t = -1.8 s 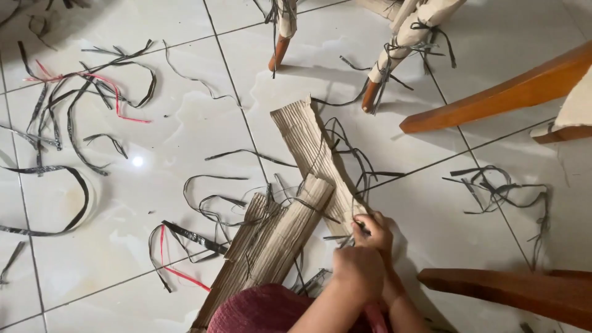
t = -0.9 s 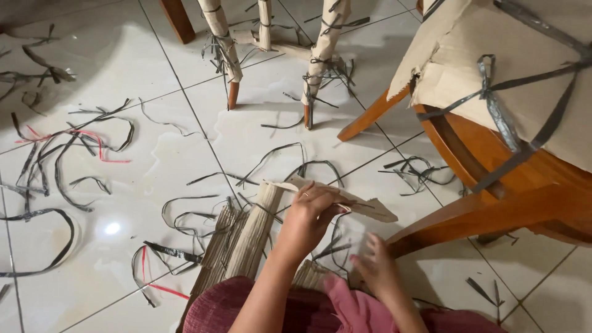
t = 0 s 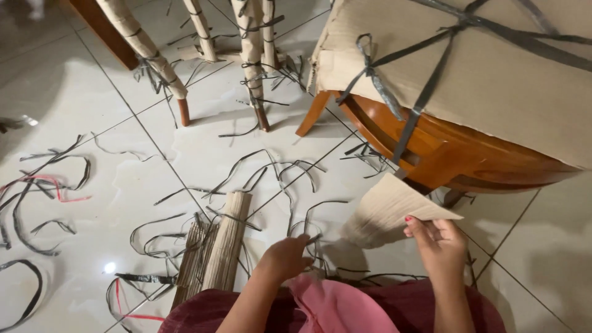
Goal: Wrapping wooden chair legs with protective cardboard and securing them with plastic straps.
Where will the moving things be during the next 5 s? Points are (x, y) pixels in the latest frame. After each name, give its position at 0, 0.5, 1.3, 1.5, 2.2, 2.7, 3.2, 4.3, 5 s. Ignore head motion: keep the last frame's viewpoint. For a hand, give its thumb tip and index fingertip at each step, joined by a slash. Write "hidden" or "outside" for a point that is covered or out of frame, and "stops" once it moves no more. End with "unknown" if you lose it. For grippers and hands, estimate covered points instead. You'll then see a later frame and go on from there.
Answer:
corrugated cardboard strip: (388, 211) (398, 209) (398, 209) (398, 209) (398, 209) (398, 209) (398, 209) (398, 209) (406, 199)
black plastic strap: (313, 209) (313, 209) (307, 210) (299, 217) (353, 227) (392, 263) (440, 212) (385, 175) (397, 175)
left hand: (314, 253)/(313, 236) (324, 293)/(315, 282) (338, 288)/(324, 298) (319, 290)/(310, 281) (356, 242)/(355, 247) (363, 253)/(368, 247) (350, 232)/(358, 226) (361, 174)/(367, 169) (392, 211)/(411, 204)
right hand: (410, 220)/(413, 216) (397, 246)/(404, 239) (299, 237)/(307, 237) (304, 240)/(309, 244) (363, 244)/(358, 237) (416, 269)/(424, 278) (442, 244)/(440, 244) (457, 217)/(459, 206) (412, 200)/(427, 206)

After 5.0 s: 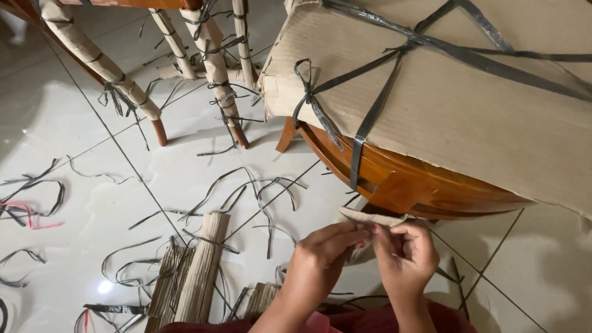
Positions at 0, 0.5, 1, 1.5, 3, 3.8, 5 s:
corrugated cardboard strip: (368, 227) (362, 220) (378, 216) (372, 207) stops
black plastic strap: (356, 202) (368, 222) (405, 240) (396, 240) (375, 225) (391, 233) (385, 229)
left hand: (349, 242)/(366, 236) (379, 262)/(386, 256) (367, 238)/(380, 224) (378, 232)/(388, 227) (379, 250)/(386, 244) (376, 237)/(373, 237) (370, 228)/(372, 225)
right hand: (375, 227)/(390, 234) (375, 246)/(390, 231) (394, 244)/(396, 240) (389, 264)/(408, 259) (398, 246)/(395, 237) (424, 237)/(411, 236) (405, 244)/(398, 239)

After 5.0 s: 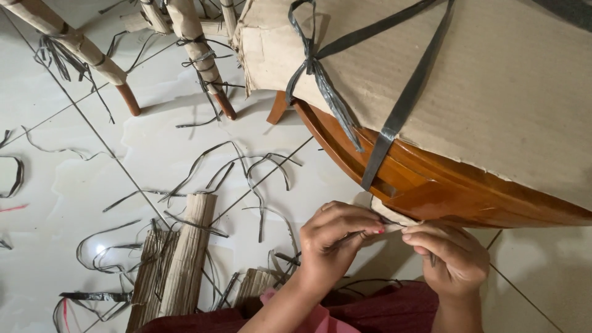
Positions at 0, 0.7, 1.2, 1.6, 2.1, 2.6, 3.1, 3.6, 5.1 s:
black plastic strap: (394, 228) (413, 223) (406, 241) (401, 231) (406, 235) (400, 229) (401, 229) (400, 223) (385, 224)
black plastic strap: (282, 218) (282, 218) (282, 218) (282, 218) (282, 218) (282, 218) (282, 218) (282, 218) (244, 227)
left hand: (377, 230)/(380, 226) (402, 237)/(398, 236) (399, 237)/(406, 239) (395, 241)/(400, 237) (389, 255)/(403, 232) (384, 244)/(375, 206) (395, 239)/(374, 217) (376, 219)/(355, 210) (307, 303)/(291, 296)
right hand: (416, 245)/(408, 237) (422, 271)/(411, 266) (412, 242)/(412, 241) (406, 241)/(410, 238) (412, 239)/(409, 234) (409, 236)/(392, 238) (405, 246)/(406, 236) (420, 229)/(421, 225) (276, 245)/(274, 232)

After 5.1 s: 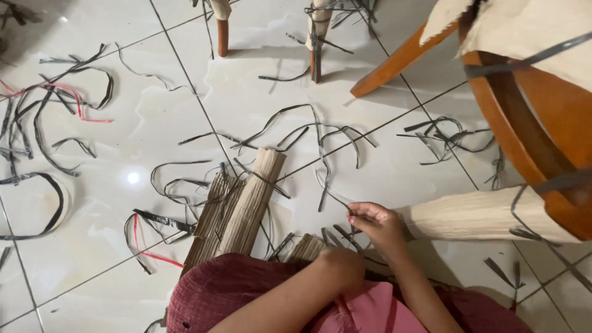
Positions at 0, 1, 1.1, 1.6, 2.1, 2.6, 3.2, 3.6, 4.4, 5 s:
black plastic strap: (335, 197) (460, 268) (456, 266) (450, 198) (463, 224) (486, 246) (441, 197) (473, 239) (437, 227) (440, 228)
left hand: (376, 285)/(352, 274) (392, 233)/(394, 222) (410, 224)/(410, 213) (441, 197)/(446, 189) (468, 230)/(470, 234) (488, 263)/(495, 258) (444, 209)/(443, 206) (465, 264)/(467, 260) (427, 210)/(430, 214) (440, 205)/(436, 196)
right hand: (350, 221)/(349, 208) (494, 243)/(495, 221) (489, 235)/(495, 224) (479, 227)/(482, 232) (503, 252)/(495, 248) (466, 286)/(458, 273) (496, 248)/(485, 240) (469, 285)/(468, 249) (526, 256)/(522, 259) (502, 232)/(504, 250)

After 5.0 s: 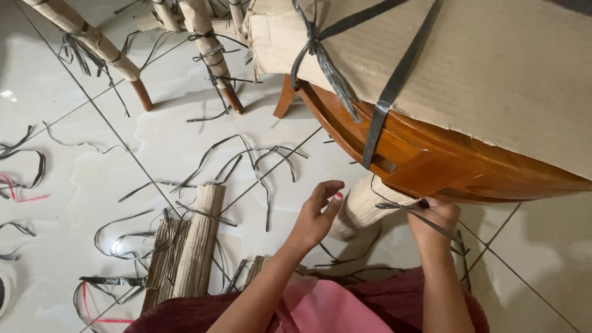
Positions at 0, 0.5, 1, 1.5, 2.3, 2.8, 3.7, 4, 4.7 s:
black plastic strap: (346, 213) (354, 187) (345, 190) (370, 227) (372, 230) (373, 227) (363, 224) (369, 232) (381, 218)
left hand: (341, 192)/(343, 185) (352, 192)/(358, 181) (333, 189)/(335, 189) (359, 233)/(359, 229) (370, 227)/(378, 228) (368, 223)/(371, 224) (350, 208)/(346, 211) (369, 239)/(370, 239) (367, 238)/(365, 232)
right hand: (415, 203)/(419, 219) (405, 199)/(409, 201) (399, 213)/(399, 207) (389, 237)/(390, 236) (383, 245)/(385, 234) (388, 226)/(378, 226) (380, 235)/(379, 235) (381, 237)/(381, 238) (392, 214)/(393, 211)

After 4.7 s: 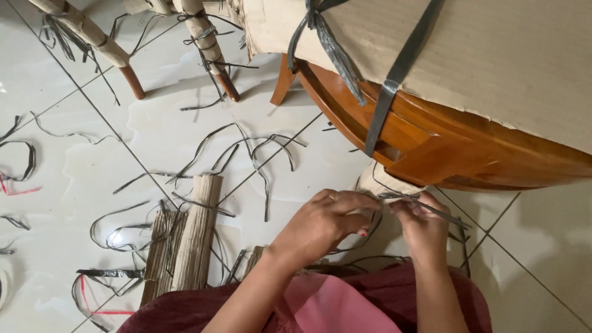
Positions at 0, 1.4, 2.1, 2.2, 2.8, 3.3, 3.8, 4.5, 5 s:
black plastic strap: (381, 208) (386, 212) (381, 212) (381, 212) (381, 211) (377, 213) (377, 213) (373, 206) (370, 201)
left hand: (367, 229)/(365, 222) (377, 216)/(384, 214) (376, 211)/(374, 208) (376, 211)/(373, 207) (374, 242)/(363, 232) (367, 216)/(343, 206) (374, 218)/(355, 208) (357, 204)/(340, 197) (307, 275)/(295, 259)
right hand: (392, 203)/(394, 201) (397, 214)/(398, 212) (391, 216)/(390, 213) (390, 215)/(389, 211) (394, 216)/(383, 210) (384, 214)/(378, 214) (382, 221)/(382, 210) (397, 210)/(416, 205) (355, 252)/(358, 246)

